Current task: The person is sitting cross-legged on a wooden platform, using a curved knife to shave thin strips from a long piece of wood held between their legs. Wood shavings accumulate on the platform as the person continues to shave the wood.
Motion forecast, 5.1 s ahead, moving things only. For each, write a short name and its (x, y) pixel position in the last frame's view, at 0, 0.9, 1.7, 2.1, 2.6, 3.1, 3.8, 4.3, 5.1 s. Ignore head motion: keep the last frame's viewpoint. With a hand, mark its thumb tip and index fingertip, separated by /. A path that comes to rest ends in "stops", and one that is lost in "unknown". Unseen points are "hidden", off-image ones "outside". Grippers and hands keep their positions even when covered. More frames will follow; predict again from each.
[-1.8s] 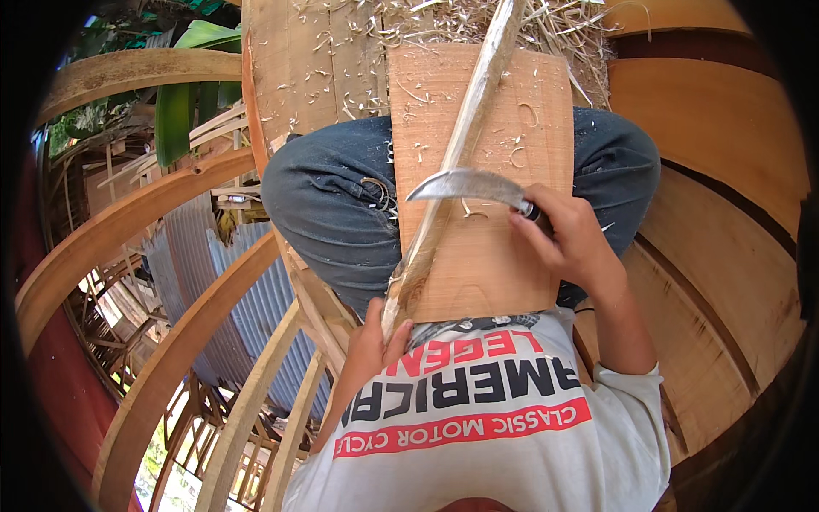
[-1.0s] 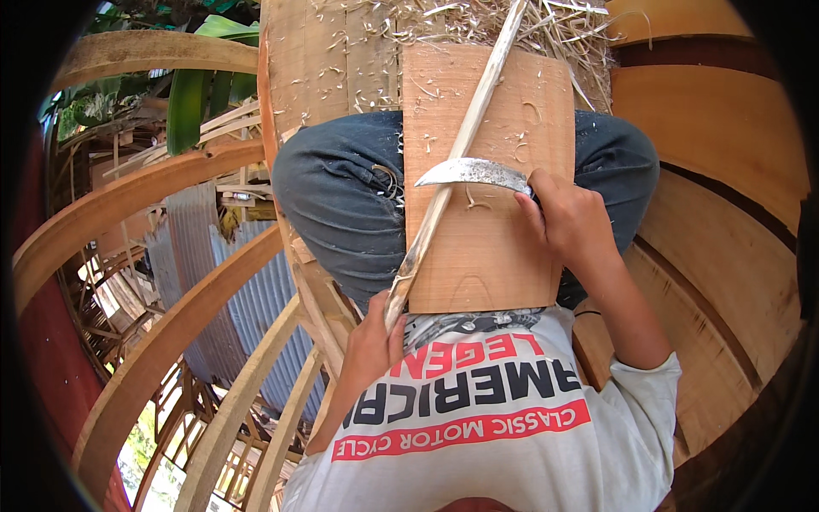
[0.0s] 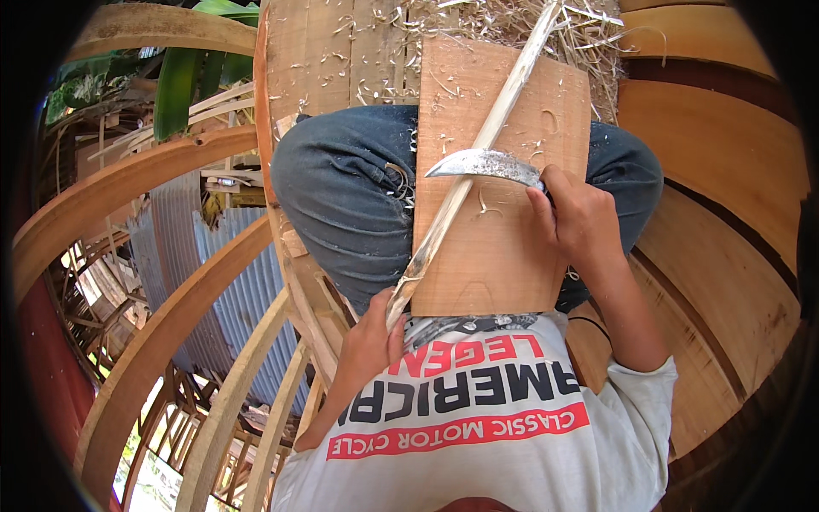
curved knife: (499, 166) (542, 138) (533, 134) (506, 146) (580, 79) (583, 80) (497, 120) (518, 102) (536, 90)
long wooden stick: (479, 154) (471, 157) (470, 160) (462, 169) (459, 155) (458, 121) (468, 133) (476, 144) (474, 157)
left hand: (402, 320)/(389, 291) (396, 322)/(385, 294) (401, 324)/(390, 306) (402, 322)/(391, 306) (401, 322)/(397, 294) (389, 315)/(384, 285) (393, 278)/(357, 293) (407, 276)/(365, 290) (410, 274)/(370, 284)
right hand: (527, 193)/(548, 193) (568, 167)/(582, 176) (563, 162)/(575, 169) (535, 170)/(556, 171) (601, 117)/(607, 133) (594, 119)/(592, 135) (538, 150)/(547, 151) (543, 142)/(561, 149) (556, 131)/(571, 143)

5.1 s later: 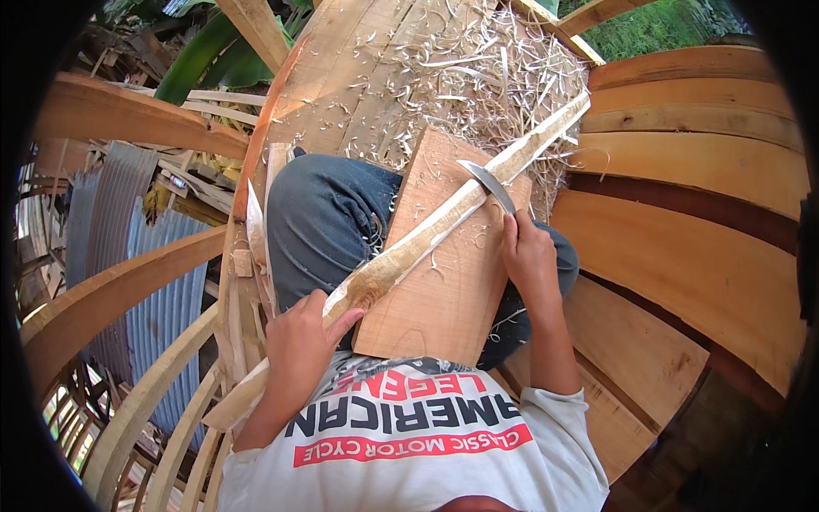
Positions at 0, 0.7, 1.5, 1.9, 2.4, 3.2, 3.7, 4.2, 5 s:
curved knife: (494, 187) (479, 188) (523, 186) (489, 234) (432, 264) (441, 239) (512, 180) (426, 241) (450, 204)
long wooden stick: (435, 228) (430, 237) (430, 229) (428, 222) (421, 219) (417, 218) (414, 214) (403, 206) (399, 198)
left hand: (361, 312)/(321, 315) (358, 318)/(320, 318) (296, 332)/(273, 326) (297, 338)/(287, 324) (307, 331)/(297, 319) (320, 324)/(307, 317) (317, 322)/(305, 315) (313, 322)/(301, 317) (318, 318)/(307, 312)
right hand: (501, 221)/(510, 233) (500, 220)/(509, 232) (527, 223)/(523, 234) (499, 262)/(502, 271) (445, 286)/(468, 292) (454, 257)/(483, 267) (515, 209)/(528, 232) (440, 262)/(465, 269) (465, 225)/(490, 238)

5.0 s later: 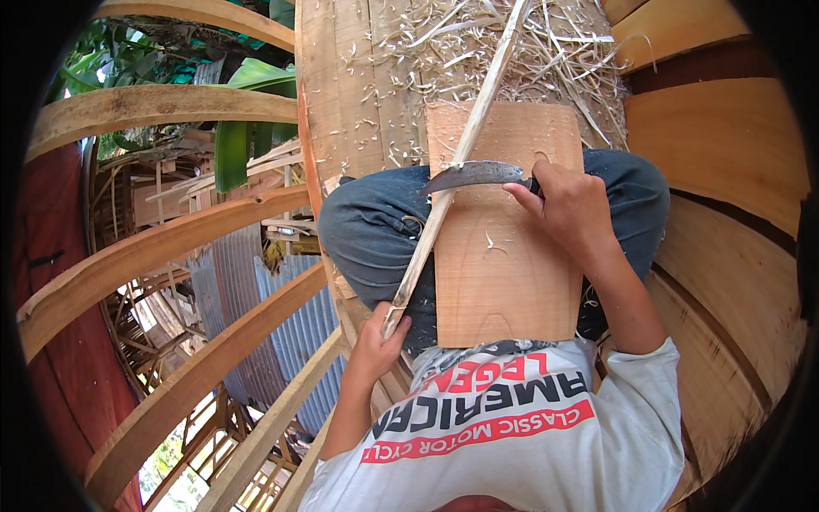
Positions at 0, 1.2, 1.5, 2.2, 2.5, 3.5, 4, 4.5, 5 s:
curved knife: (486, 173) (574, 94) (483, 191) (494, 164) (626, 74) (493, 176) (508, 153) (645, 64) (462, 211)
long wooden stick: (450, 182) (457, 182) (450, 182) (452, 189) (468, 182) (459, 184) (459, 189) (469, 185) (455, 189)
right hand: (509, 188)/(546, 191) (581, 125)/(608, 154) (499, 207)/(544, 208) (513, 173)/(561, 181) (620, 101)/(640, 138) (509, 191)/(557, 189) (522, 170)/(570, 178) (646, 93)/(666, 131) (479, 229)/(522, 222)

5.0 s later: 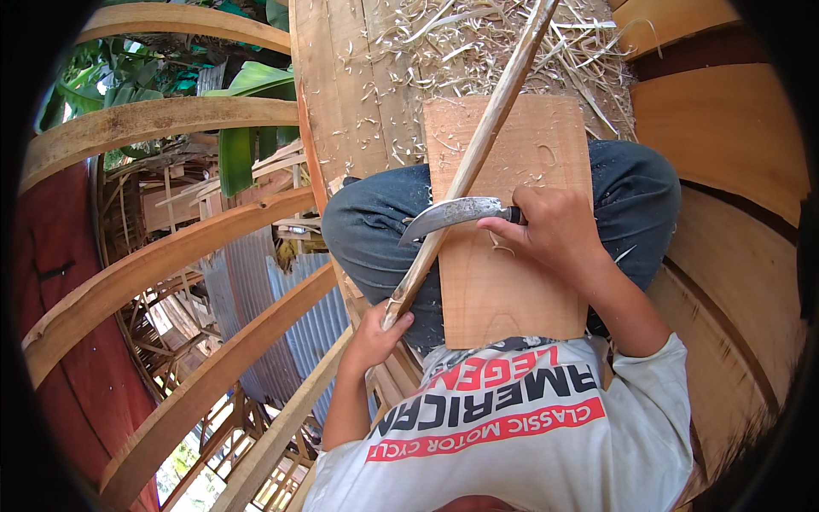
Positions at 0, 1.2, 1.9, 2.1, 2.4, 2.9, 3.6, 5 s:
curved knife: (466, 210) (478, 186) (558, 89) (502, 142) (472, 178) (502, 105) (473, 149) (485, 114)
long wooden stick: (461, 186) (459, 179) (455, 174) (454, 175) (452, 170) (456, 168) (458, 180) (454, 167)
right hand: (484, 228)/(529, 219) (506, 199)/(544, 200) (579, 121)/(598, 132) (534, 184)/(551, 172) (513, 201)/(524, 183) (531, 145)/(549, 144) (514, 145)/(532, 146) (526, 96)/(550, 98)

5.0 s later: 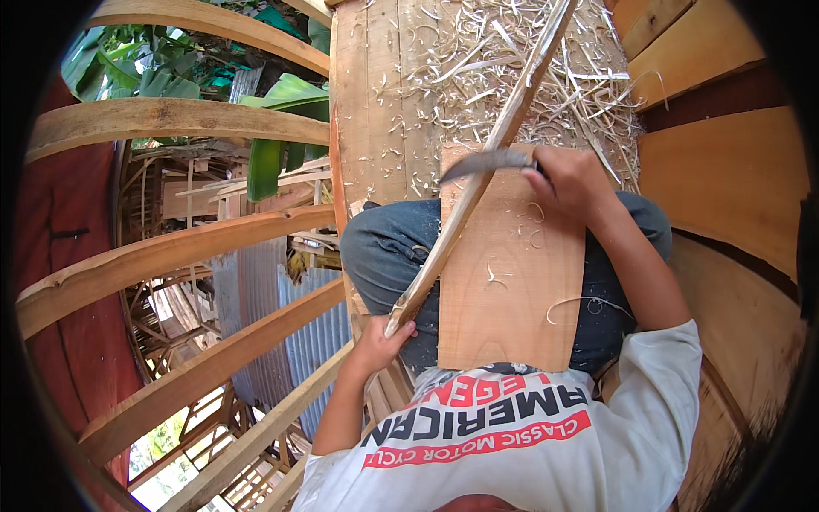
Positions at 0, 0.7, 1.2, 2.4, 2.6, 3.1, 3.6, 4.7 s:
curved knife: (496, 160) (502, 149) (528, 81) (538, 79) (535, 84) (540, 74) (528, 72) (542, 77)
long wooden stick: (466, 205) (468, 198) (470, 196) (468, 187) (470, 192) (468, 184) (456, 186) (468, 185)
right hand: (534, 147)/(556, 148) (543, 130)/(565, 137) (554, 119)/(568, 133) (555, 121)/(578, 135) (552, 125)/(573, 154) (558, 113)/(581, 135) (554, 110)/(576, 140) (553, 121)/(559, 134)

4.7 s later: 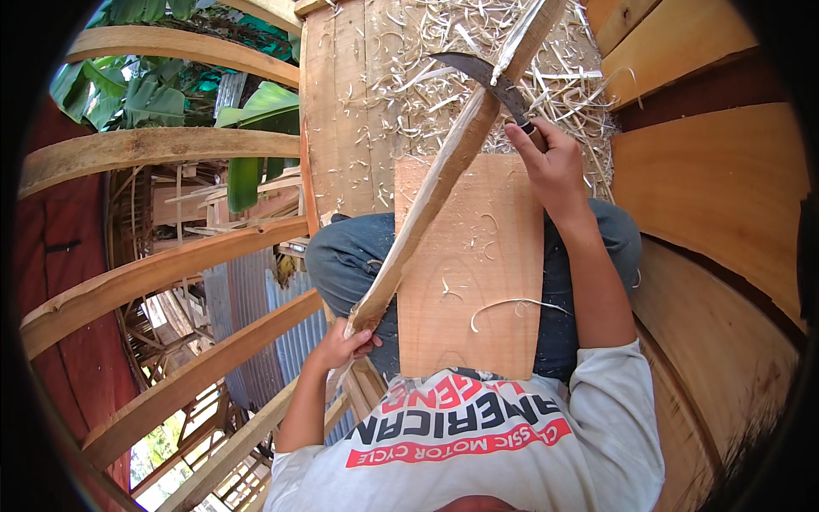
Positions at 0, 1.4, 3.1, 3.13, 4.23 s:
curved knife: (495, 82) (507, 65) (525, 52) (526, 53) (486, 115)
long wooden stick: (431, 193) (442, 186) (446, 190) stops
right hand: (506, 128)/(516, 140) (531, 110)/(528, 142) (537, 100)/(554, 125) (536, 100)/(553, 125) (520, 148)/(535, 176)

